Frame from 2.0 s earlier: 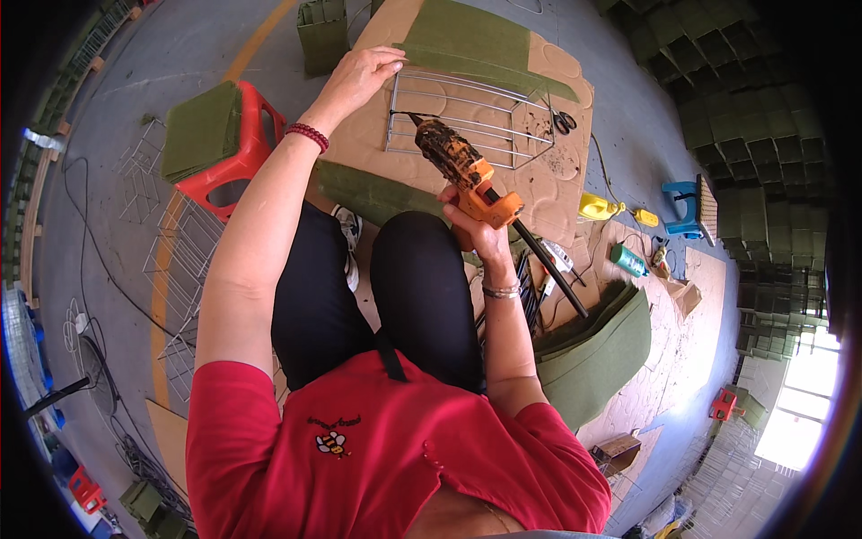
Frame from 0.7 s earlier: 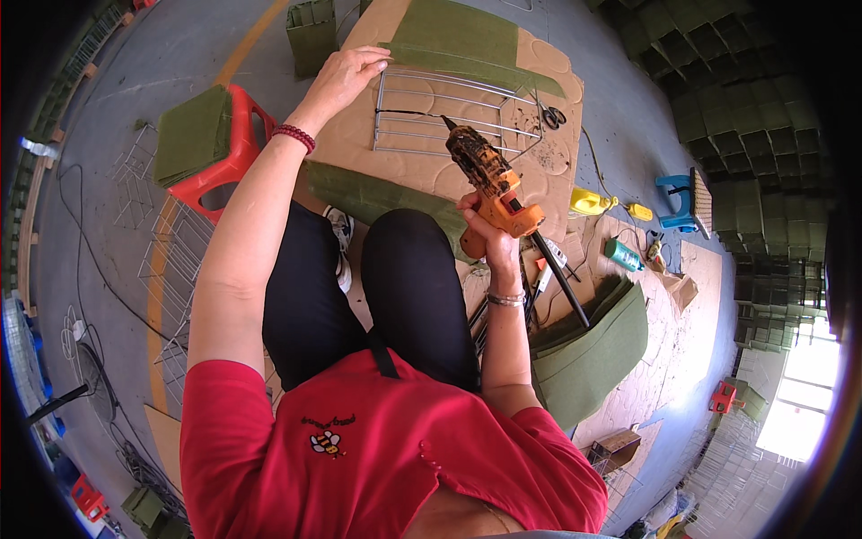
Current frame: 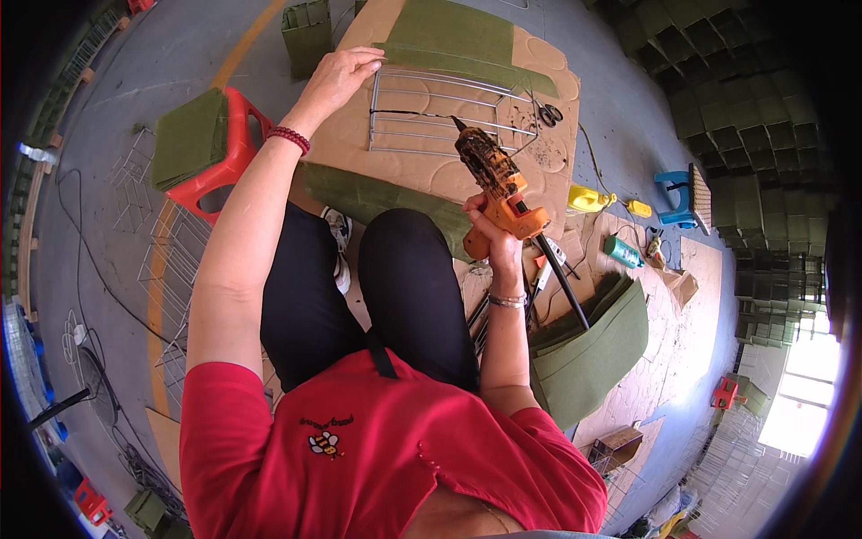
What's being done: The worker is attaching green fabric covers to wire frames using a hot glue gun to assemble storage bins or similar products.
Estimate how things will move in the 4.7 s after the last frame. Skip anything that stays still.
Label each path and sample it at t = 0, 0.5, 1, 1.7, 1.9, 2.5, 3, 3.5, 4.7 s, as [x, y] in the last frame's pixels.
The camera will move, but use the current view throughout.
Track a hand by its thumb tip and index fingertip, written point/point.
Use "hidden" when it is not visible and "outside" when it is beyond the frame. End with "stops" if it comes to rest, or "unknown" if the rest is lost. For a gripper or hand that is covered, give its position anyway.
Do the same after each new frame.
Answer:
orange hot glue gun: [500, 185] [483, 179] [503, 187] [515, 190] [503, 189] [520, 193] [529, 197] [534, 199] [556, 206]
right hand: [471, 214]/[476, 199] [460, 210]/[464, 202] [475, 212]/[479, 205] [483, 218]/[492, 202] [475, 216]/[483, 201] [488, 218]/[496, 205] [496, 218]/[503, 208] [502, 220]/[510, 209] [523, 220]/[532, 213]

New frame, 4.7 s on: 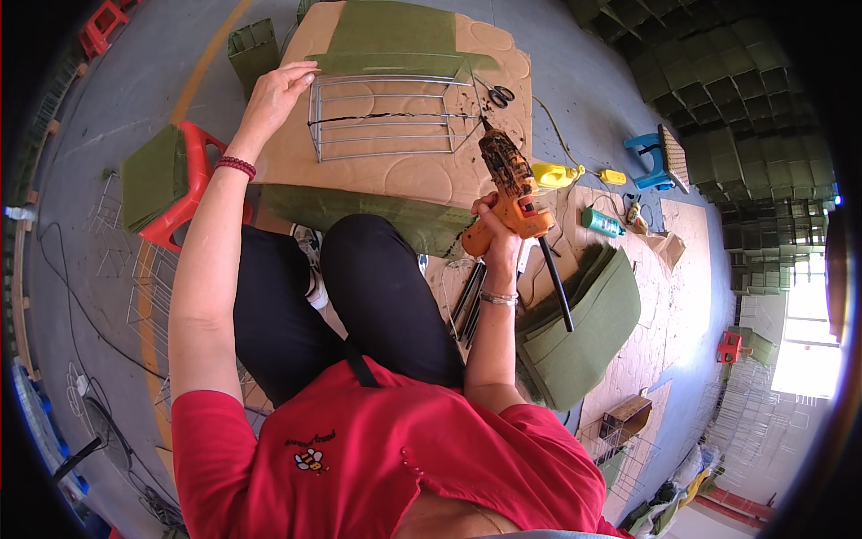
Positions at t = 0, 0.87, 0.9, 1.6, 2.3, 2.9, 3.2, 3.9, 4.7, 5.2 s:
orange hot glue gun: [513, 186] [510, 189] [509, 189] [502, 188] [485, 187] [468, 184] [462, 184] [438, 180] [519, 182] [511, 183]
right hand: [480, 206]/[489, 197] [476, 210]/[487, 196] [476, 209]/[486, 197] [467, 209]/[477, 197] [455, 211]/[462, 199] [440, 211]/[449, 197] [434, 211]/[444, 199] [415, 213]/[424, 198] [521, 175]/[496, 171] [488, 186]/[464, 206]

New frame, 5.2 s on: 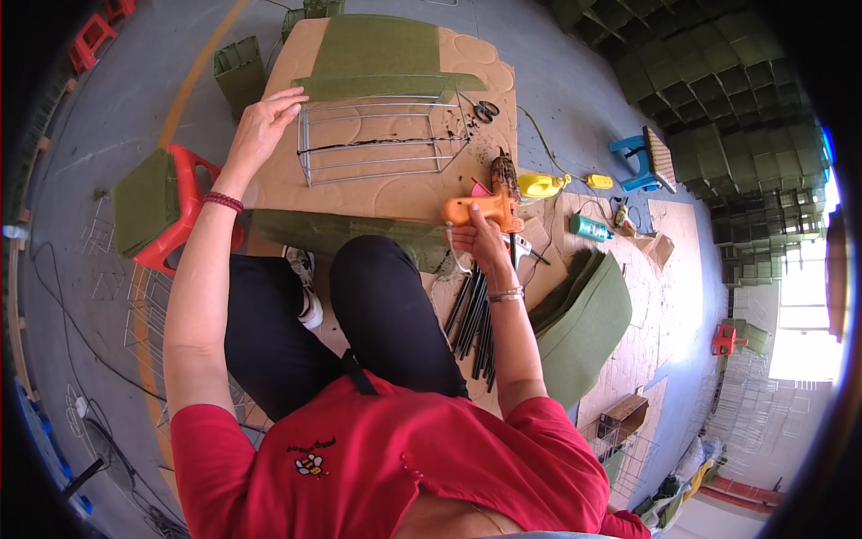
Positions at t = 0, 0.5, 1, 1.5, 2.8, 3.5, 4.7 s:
green mesh fabric sheet: [381, 62] [380, 62] [378, 61] [379, 84] [374, 98] [378, 93] [380, 94]
left hand: [297, 104]/[304, 97] [298, 105]/[305, 98] [298, 102]/[305, 92] [287, 134]/[295, 122] [285, 173]/[289, 164] stops
right hand: [475, 203]/[452, 222] [496, 178]/[486, 197] [471, 65]/[471, 75] [477, 111]/[484, 125] [478, 133]/[477, 143] [475, 135]/[474, 145] [475, 145]/[473, 151]

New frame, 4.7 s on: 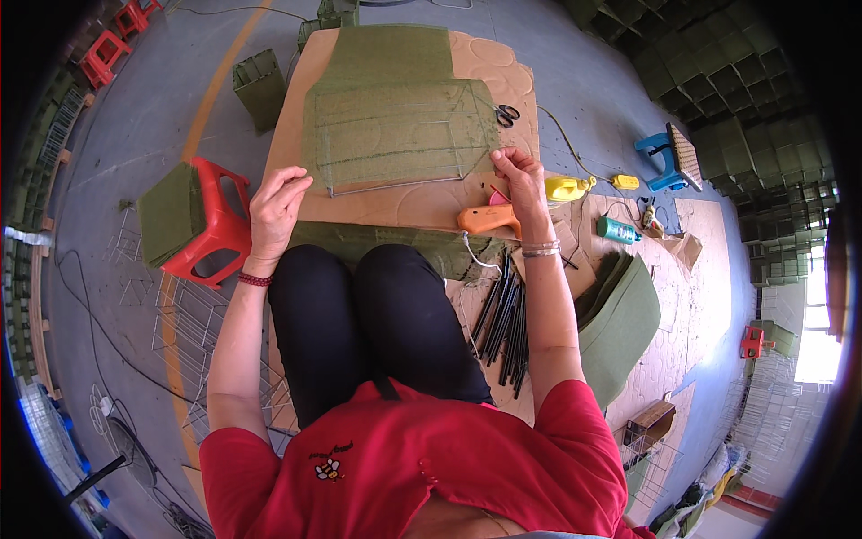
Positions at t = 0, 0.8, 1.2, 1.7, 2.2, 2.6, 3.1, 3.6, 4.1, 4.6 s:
left hand: [303, 187]/[307, 177] [307, 189]/[312, 180] [307, 188]/[311, 176] [307, 187]/[312, 177] [300, 171]/[303, 173] [311, 173]/[312, 181] [286, 166]/[286, 157] [347, 196]/[339, 139] [366, 198]/[358, 135] [383, 179]/[379, 117]
right hand: [495, 152]/[493, 158] [500, 148]/[498, 151] [500, 149]/[497, 152] [501, 143]/[495, 149] [505, 142]/[497, 146] [497, 144]/[490, 148] [537, 149]/[534, 135] [410, 191]/[449, 128] [377, 199]/[403, 133] [402, 181]/[436, 118]

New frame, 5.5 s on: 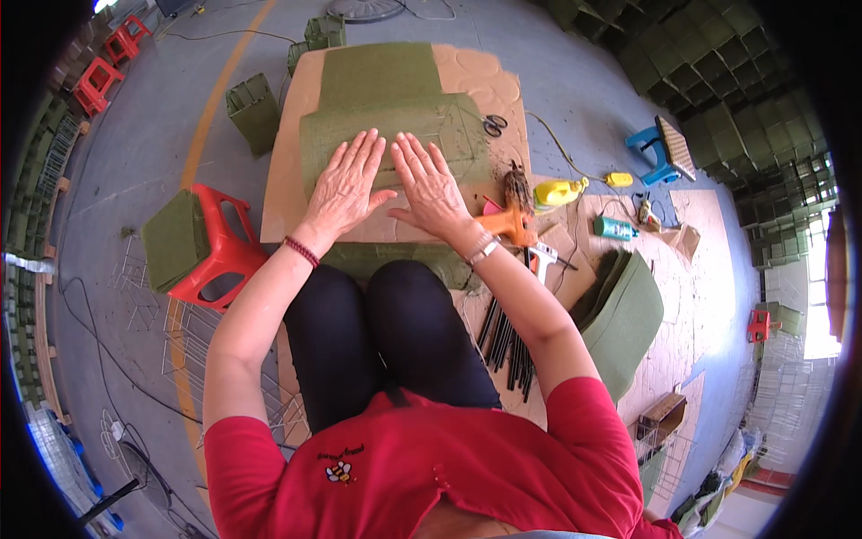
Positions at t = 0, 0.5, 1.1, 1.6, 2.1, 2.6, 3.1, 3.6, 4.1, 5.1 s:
left hand: [394, 192]/[383, 136] [387, 190]/[372, 134] [365, 186]/[348, 134] [378, 185]/[366, 134] [388, 183]/[378, 134] [374, 178]/[359, 128] [380, 173]/[366, 127] [316, 154]/[285, 117] [361, 165]/[344, 120] [393, 168]/[383, 125]
right hand: [388, 209]/[397, 143] [394, 208]/[410, 133] [410, 194]/[436, 124] [381, 202]/[396, 138] [380, 204]/[399, 135] [403, 190]/[431, 124] [377, 200]/[398, 134] [427, 179]/[463, 121] [398, 181]/[422, 121] [374, 198]/[390, 128]

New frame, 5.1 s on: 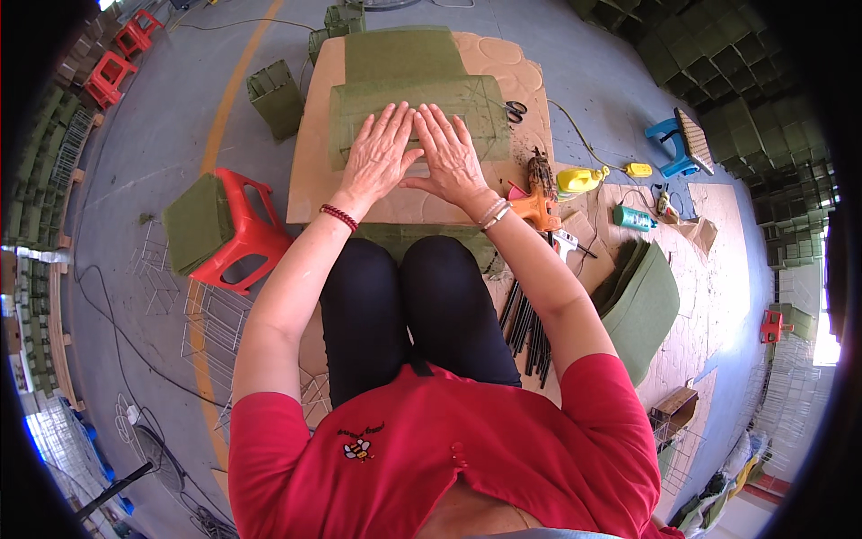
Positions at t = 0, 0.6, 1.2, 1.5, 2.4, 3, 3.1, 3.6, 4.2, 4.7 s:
metal wire frame: [419, 132] [417, 128] [419, 130] [417, 127] [417, 131] [404, 122] [405, 119] [408, 140] [394, 98] [397, 107]
green mesh fabric sheet: [412, 92] [410, 91] [413, 87] [414, 85] [410, 95] [391, 93] [380, 98] [371, 151] [369, 138] [368, 149]
left hand: [422, 151]/[411, 110] [406, 148]/[405, 113] [398, 146]/[391, 111] [407, 140]/[399, 96] [331, 78]/[326, 82] [331, 116]/[335, 109] [348, 151]/[353, 142] [331, 73]/[333, 73] [323, 88]/[325, 88] [318, 142]/[315, 139]
right hand: [402, 180]/[418, 112] [434, 145]/[432, 115] [396, 158]/[398, 115] [432, 155]/[452, 99] [481, 167]/[480, 167] [465, 114]/[461, 115] [473, 98]/[470, 98] [439, 223]/[433, 225] [470, 103]/[467, 101] [432, 162]/[433, 164]

